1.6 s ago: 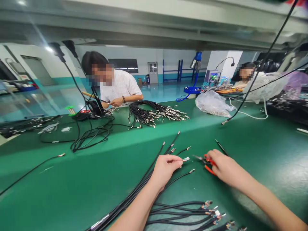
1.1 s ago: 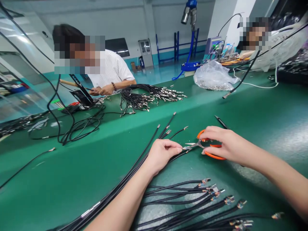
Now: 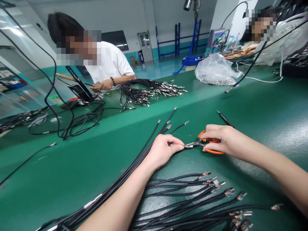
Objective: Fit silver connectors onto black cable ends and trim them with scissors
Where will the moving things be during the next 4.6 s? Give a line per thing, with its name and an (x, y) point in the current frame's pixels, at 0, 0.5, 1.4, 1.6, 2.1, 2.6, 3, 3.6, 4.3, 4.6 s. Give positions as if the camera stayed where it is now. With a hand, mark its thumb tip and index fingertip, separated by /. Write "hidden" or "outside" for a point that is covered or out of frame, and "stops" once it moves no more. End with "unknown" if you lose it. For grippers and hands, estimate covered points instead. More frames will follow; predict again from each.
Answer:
orange-handled scissors: (204, 143) (205, 144) (220, 128) stops
black cable with silver connector: (185, 146) (185, 147) (189, 142) (193, 144) (191, 146) (192, 146) (191, 145) (188, 146) (194, 156) (194, 156)
black cable with silver connector: (178, 153) (178, 153) (178, 153) (178, 153) (178, 153) (178, 153) (178, 153) (178, 153) (189, 147) (193, 145)
left hand: (185, 148)/(185, 148) (185, 148)/(186, 148) (187, 145)/(189, 143) (193, 146)/(192, 146) (192, 143)/(190, 150) (194, 149)/(192, 147) (193, 149)/(191, 147) (184, 141)/(184, 142) (190, 149)/(190, 154) (197, 149)/(195, 148)
right hand: (204, 146)/(199, 143) (203, 146)/(201, 144) (195, 142)/(192, 145) (192, 145)/(193, 152) (194, 146)/(197, 153) (195, 144)/(197, 151) (196, 141)/(200, 152) (201, 141)/(205, 150) (196, 142)/(198, 152) (197, 141)/(202, 151)

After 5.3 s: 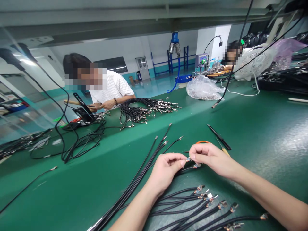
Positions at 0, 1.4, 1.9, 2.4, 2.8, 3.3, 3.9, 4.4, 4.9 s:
black cable with silver connector: (187, 169) (200, 189) hidden hidden hidden hidden hidden hidden hidden
black cable with silver connector: (187, 160) (199, 194) hidden hidden hidden hidden hidden hidden hidden
black cable with silver connector: (173, 143) (173, 143) (175, 153) (185, 149) (192, 152) (191, 154) (193, 155) stops
left hand: (190, 163)/(189, 162) (196, 187)/(199, 187) (165, 158)/(169, 158) (176, 159)/(179, 157) (188, 158)/(192, 157) (190, 157)/(190, 159) (192, 160)/(194, 168) (190, 158)/(195, 167) (193, 159)/(191, 164)
right hand: (193, 158)/(196, 163) (194, 163)/(198, 171) (194, 166)/(196, 174) (196, 138)/(198, 146) (195, 143)/(197, 155) (190, 153)/(193, 157) (190, 157)/(192, 159) (190, 152)/(195, 162) (195, 146)/(200, 159)

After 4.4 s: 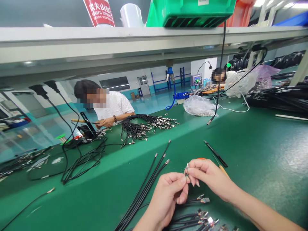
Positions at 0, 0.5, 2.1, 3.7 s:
black cable with silver connector: (186, 174) (188, 175) (184, 179) (178, 200)
left hand: (187, 177)/(193, 186) (191, 178)/(190, 183) (188, 182)/(191, 176) (159, 210)/(162, 200)
right hand: (187, 171)/(193, 181) (192, 164)/(197, 178) (188, 175)/(193, 182) unknown

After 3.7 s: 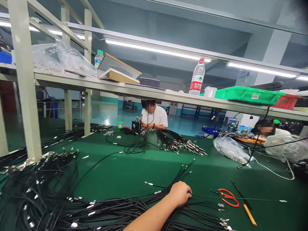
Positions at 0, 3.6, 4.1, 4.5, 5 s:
black cable with silver connector: (207, 196) (252, 171) (249, 164) (249, 171) (224, 153)
left hand: (190, 196)/(192, 194) (238, 167)/(231, 162) (211, 181)/(211, 182) unknown

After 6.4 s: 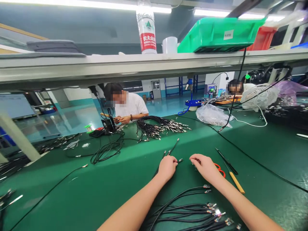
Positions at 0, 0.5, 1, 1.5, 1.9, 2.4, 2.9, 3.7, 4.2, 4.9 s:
black cable with silver connector: (178, 162) (186, 164) (189, 167) (188, 168) (189, 166) (187, 167) (187, 166) (188, 167) (200, 194) hidden
left hand: (178, 165)/(179, 165) (189, 161)/(189, 163) (190, 162)/(190, 164) (189, 163)/(190, 165) (190, 163)/(190, 164) (185, 164)/(186, 162) (185, 163)/(186, 162) (188, 161)/(188, 169) (189, 188)/(197, 192) (168, 159)/(170, 162)
right hand: (192, 159)/(189, 162) (192, 156)/(193, 164) (193, 158)/(194, 166) (192, 158)/(193, 166) (192, 157)/(194, 166) (191, 159)/(193, 166) (191, 158)/(190, 163) (192, 157)/(195, 167) (196, 164)/(196, 170) (188, 166)/(187, 170)

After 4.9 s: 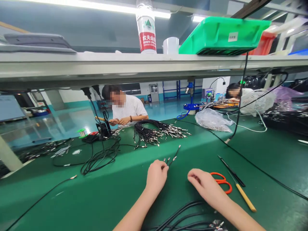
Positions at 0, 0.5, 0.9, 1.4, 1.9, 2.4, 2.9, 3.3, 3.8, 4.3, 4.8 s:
black cable with silver connector: (169, 165) (189, 173) (193, 173) (193, 173) (192, 173) (189, 173) (196, 208) (196, 208) hidden hidden hidden
black cable with silver connector: hidden (165, 162) (165, 162) (165, 162) (165, 162) (165, 162) (163, 162) (162, 162) (194, 168) (196, 170) (197, 172)
left hand: (168, 169)/(170, 172) (189, 180)/(188, 186) (195, 177)/(195, 179) (193, 177)/(194, 177) (194, 177)/(195, 179) (189, 177)/(189, 178) (164, 170)/(164, 169) (161, 168)/(163, 166) (197, 176)/(193, 172) (196, 176)/(196, 174) (196, 173)/(197, 182)
right hand: (191, 177)/(190, 183) (195, 164)/(199, 175) (196, 169)/(202, 182) (197, 170)/(200, 183) (196, 169)/(198, 181) (194, 168)/(198, 179) (206, 205)/(211, 208) (202, 199)/(215, 205) (198, 163)/(200, 174) (200, 164)/(198, 169) (200, 165)/(206, 179)

